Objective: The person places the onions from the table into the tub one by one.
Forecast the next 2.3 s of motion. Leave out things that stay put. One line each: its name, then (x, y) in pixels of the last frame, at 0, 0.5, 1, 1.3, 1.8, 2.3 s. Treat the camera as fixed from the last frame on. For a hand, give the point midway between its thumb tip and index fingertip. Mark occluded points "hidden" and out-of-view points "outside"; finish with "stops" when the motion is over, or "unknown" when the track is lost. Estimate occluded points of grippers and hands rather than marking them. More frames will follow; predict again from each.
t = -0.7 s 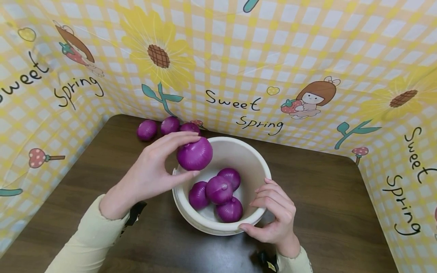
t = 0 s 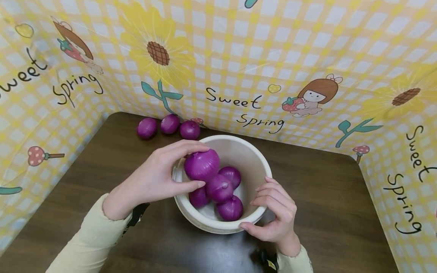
purple onion: (202, 164) (206, 172) (212, 180) (216, 185) (218, 208) (218, 208)
left hand: (199, 167) (204, 173) (210, 182) (214, 187) (212, 177) (207, 168)

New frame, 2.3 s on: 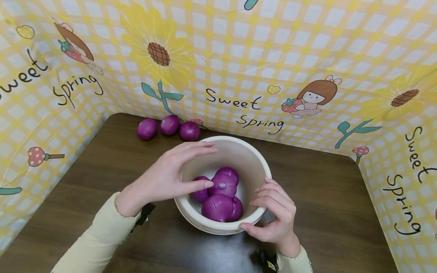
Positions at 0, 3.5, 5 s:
left hand: (207, 168) (166, 136) (152, 135)

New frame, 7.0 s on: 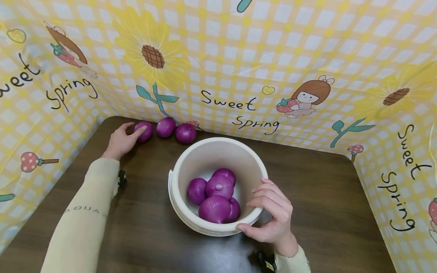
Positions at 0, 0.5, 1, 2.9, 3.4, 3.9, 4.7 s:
purple onion: (143, 132) (145, 133) (145, 134) (148, 131) (153, 131) (157, 131) (163, 128)
left hand: (133, 125) (138, 128) (138, 129) (140, 127) (146, 126) (149, 126) (156, 124)

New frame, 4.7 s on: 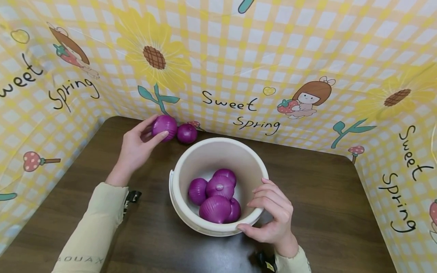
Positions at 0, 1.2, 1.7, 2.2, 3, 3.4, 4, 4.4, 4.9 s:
purple onion: (165, 128) (182, 131) (188, 136) (198, 144) (213, 158) (221, 168) (241, 186) stops
left hand: (157, 124) (175, 130) (182, 136) (191, 145) (207, 158) (216, 168) (223, 176) (220, 174) (209, 160)

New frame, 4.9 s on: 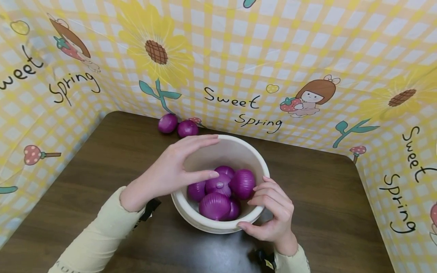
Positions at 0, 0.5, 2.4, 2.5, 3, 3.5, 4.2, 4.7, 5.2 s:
left hand: (211, 158) (197, 143) (164, 128) (164, 128) (160, 124) (157, 121) (161, 121) (160, 121) (157, 120)

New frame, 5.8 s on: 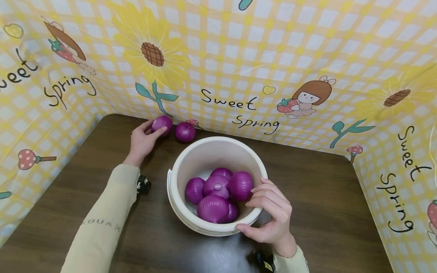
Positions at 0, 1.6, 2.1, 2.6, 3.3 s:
purple onion: (162, 126) (169, 124) (173, 123) (176, 123) (179, 124)
left hand: (153, 122) (160, 121) (163, 121) (166, 121) (169, 122)

